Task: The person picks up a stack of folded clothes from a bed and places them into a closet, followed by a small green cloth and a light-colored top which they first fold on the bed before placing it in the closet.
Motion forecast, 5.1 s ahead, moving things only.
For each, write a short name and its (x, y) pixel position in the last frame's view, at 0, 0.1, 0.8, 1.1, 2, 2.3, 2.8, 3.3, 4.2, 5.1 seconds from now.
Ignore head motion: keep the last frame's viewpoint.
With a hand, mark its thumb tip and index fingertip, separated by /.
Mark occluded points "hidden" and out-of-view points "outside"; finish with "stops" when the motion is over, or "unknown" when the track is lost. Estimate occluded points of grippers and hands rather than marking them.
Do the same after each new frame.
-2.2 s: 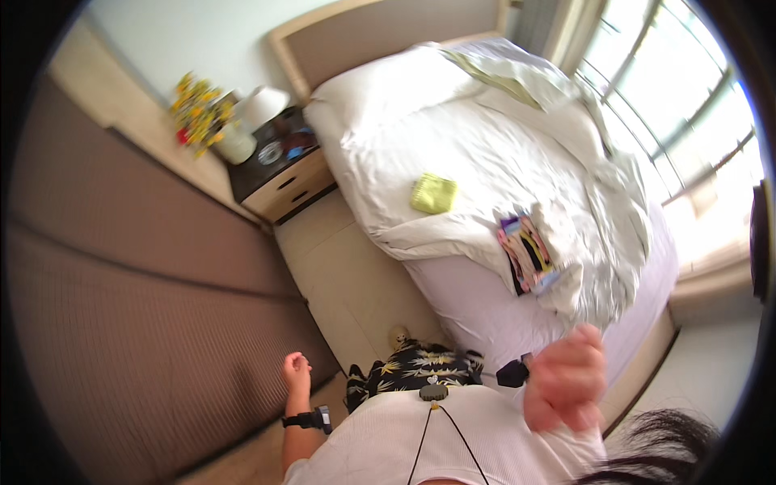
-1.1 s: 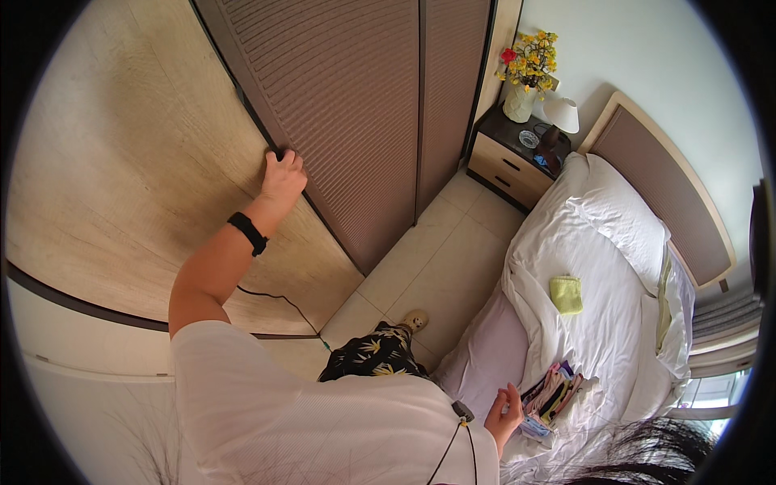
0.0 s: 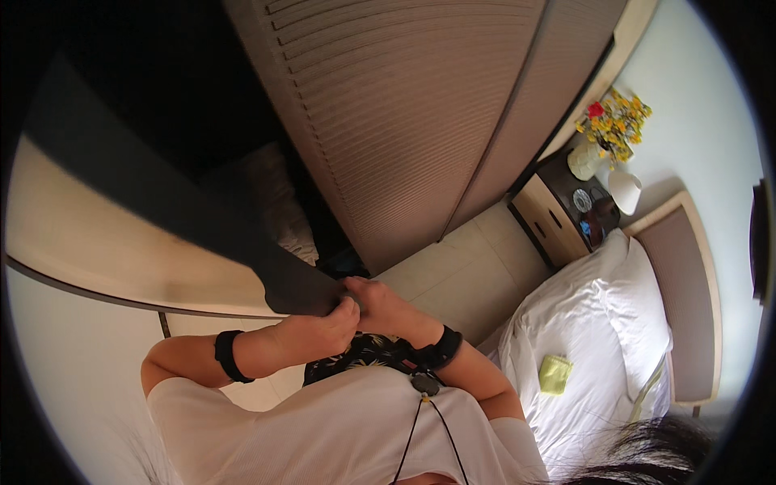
light wooden closet door: (152, 230) (150, 248) (177, 410) (190, 422) (198, 403) (167, 382) (227, 444) stops
stack of folded clothes: (498, 463) (498, 463) (498, 463) (498, 463) (498, 463) (498, 463) (498, 463) (483, 453) (489, 468) (441, 484)
left hand: (332, 322)/(336, 309) (333, 325)/(338, 311) (364, 392)/(309, 428) (311, 447)/(292, 473) outside (245, 451)/(245, 460) (466, 437)/(463, 435) (502, 417)/(493, 421) (517, 443)/(503, 451) (451, 481)/(433, 469)
right hand: (345, 321)/(339, 289) (346, 316)/(343, 290) (372, 371)/(342, 369) (369, 401)/(337, 410) (370, 334)/(360, 332) (358, 307)/(351, 309) (367, 381)/(363, 385) outside outside (439, 471)/outside

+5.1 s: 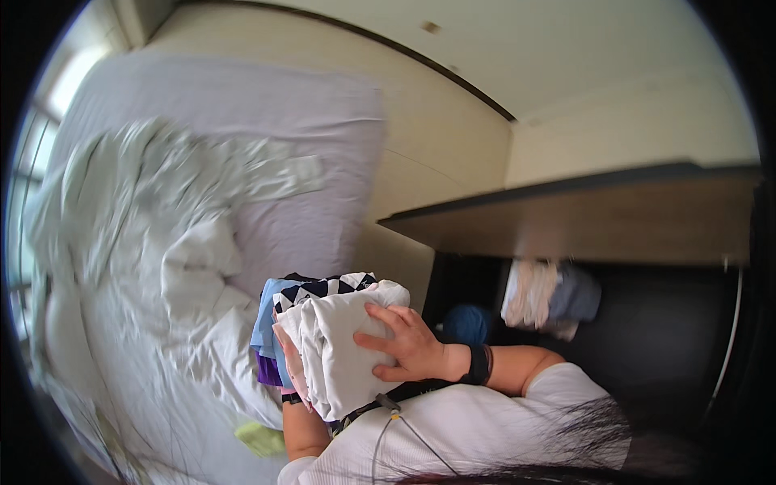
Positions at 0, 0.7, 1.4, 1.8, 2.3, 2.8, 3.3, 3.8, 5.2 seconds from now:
stack of folded clothes: (327, 339) (551, 295) (587, 327) (570, 344) (583, 372) (608, 356) (599, 353) (591, 354) (585, 364)
left hand: (286, 327)/(306, 308) (520, 266)/(510, 276) (568, 283)/(557, 289) unknown
right hand: (379, 370)/(359, 339) (545, 344)/(549, 326) (564, 353)/(565, 353) (565, 359)/(564, 364) (573, 367)/(570, 380) (594, 365)/(594, 379) (575, 358)/(581, 370) (567, 346)/(572, 360) (561, 351)/(566, 367)

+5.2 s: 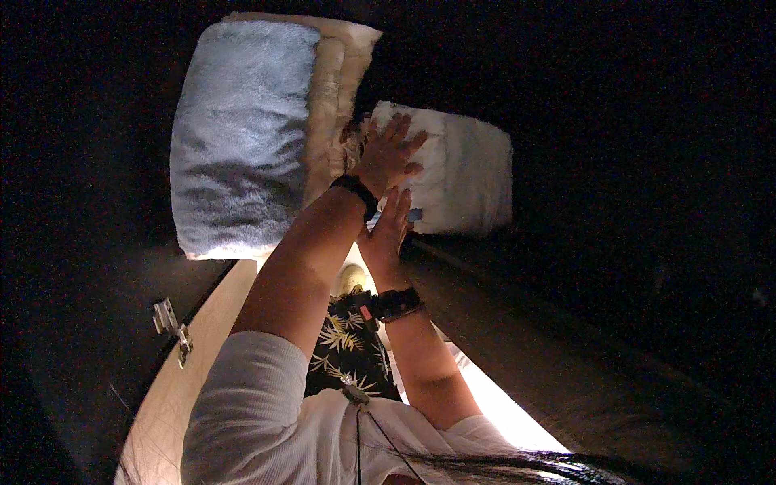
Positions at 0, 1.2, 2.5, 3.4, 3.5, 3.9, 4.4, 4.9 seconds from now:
light wooden closet door: (182, 382) (134, 400) (83, 246) outside outside (305, 44) (305, 44) hidden
stack of folded clothes: (400, 164) outside stops
left hand: (419, 169)/(426, 135) outside (411, 460)/(397, 446) (503, 392)/(473, 356) (504, 397)/(477, 361) (320, 416)/(322, 409) (343, 428)/(344, 422) (397, 411)/(396, 404)
right hand: (358, 217)/(397, 188) outside outside (543, 407)/(535, 396) (539, 408)/(531, 397) (428, 442)/(419, 435) (342, 463)/(336, 462) (314, 471)/(311, 468)

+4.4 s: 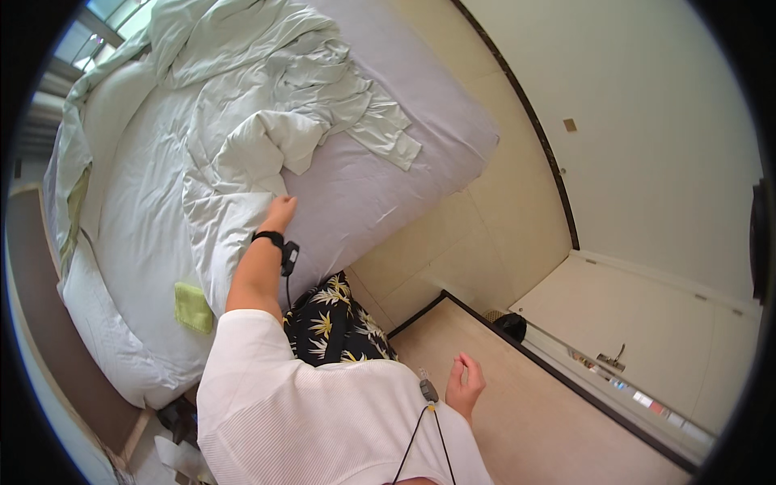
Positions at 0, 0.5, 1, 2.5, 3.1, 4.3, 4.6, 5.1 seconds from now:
light wooden closet door: (533, 412) hidden hidden (545, 338) (564, 268) (570, 241) (574, 243) (583, 238)
small green cloth: (193, 307) (193, 307) (193, 307) (457, 389) (426, 393) (520, 391) (492, 379) (489, 387)
left hand: (289, 203)/(288, 206) (244, 277)/(249, 279) (204, 314)/(217, 305) (498, 376)/(506, 371) (484, 342)/(491, 343) (468, 190)/(467, 185) (471, 187)/(466, 177) (475, 193)/(472, 173)
right hand: (461, 364)/(464, 357) (441, 274)/(439, 266) (405, 279)/(403, 274) (403, 384)/(412, 389) (383, 381)/(388, 386) (493, 387)/(490, 385) (469, 377)/(465, 376) (467, 383)/(456, 380)

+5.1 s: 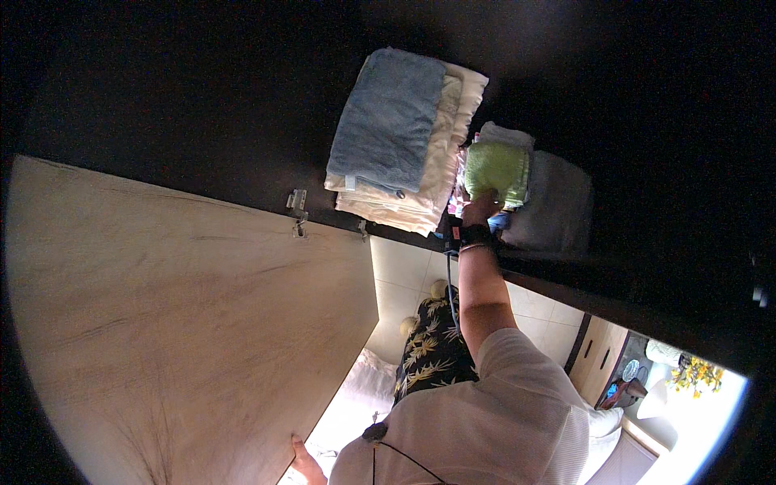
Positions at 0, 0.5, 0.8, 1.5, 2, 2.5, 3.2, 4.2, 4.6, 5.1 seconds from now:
light wooden closet door: (188, 315) (174, 318) (181, 326) (424, 316) (569, 135) (539, 120) (356, 263) hidden hidden hidden
light-colored long-sleeved top: (307, 456) (307, 456) (307, 456) (307, 456) (307, 456) (307, 456) (307, 456) (308, 460) (291, 474) (269, 444)
left hand: (294, 436)/(282, 432) (295, 424)/(277, 417) (302, 421)/(284, 413) (484, 354)/(475, 351) (551, 275)/(535, 268) (571, 243)/(564, 236) (340, 432)/(342, 428) (276, 450)/(284, 448) (311, 481)/(314, 479) (285, 453)/(279, 443)
right hand: (501, 186)/(501, 190) (487, 202)/(486, 208) (425, 305)/(420, 299) (545, 352)/(542, 342) (570, 342)/(564, 332) (577, 320)/(570, 311) (417, 356)/(409, 345) (297, 436)/(312, 430) (272, 482)/outside outside

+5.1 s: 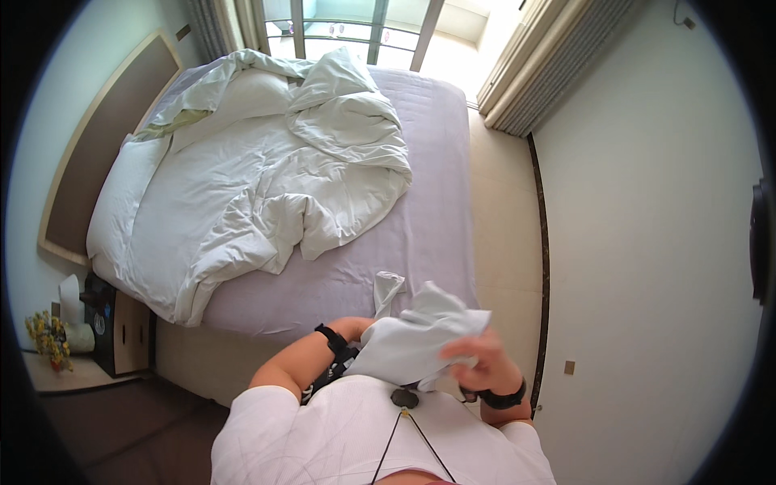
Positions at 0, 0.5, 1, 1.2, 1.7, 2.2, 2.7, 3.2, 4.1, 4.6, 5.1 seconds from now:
light-colored long-sleeved top: (418, 337) (431, 315) (449, 239) (460, 249) (459, 259) (448, 263) (450, 243) (418, 203) (367, 158) (383, 270) (398, 303)
left hand: (396, 341)/(407, 335) (401, 322)/(414, 301) (343, 223)/(332, 217) (334, 233)/(324, 222) (327, 218)/(323, 219) (415, 334)/(406, 275) (375, 242)/(385, 232) (279, 123)/(281, 110) (170, 79)/(174, 69) (365, 369)/(377, 364) (416, 393)/(421, 392)
right hand: (456, 357)/(452, 357) (454, 363)/(434, 373) (606, 253)/(602, 245) (624, 262)/(622, 249) (628, 257)/(627, 242) (521, 240)/(516, 210) (575, 263)/(596, 236) (611, 215)/(615, 206) (549, 131)/(552, 137) (507, 232)/(504, 224) (505, 309)/(502, 302)

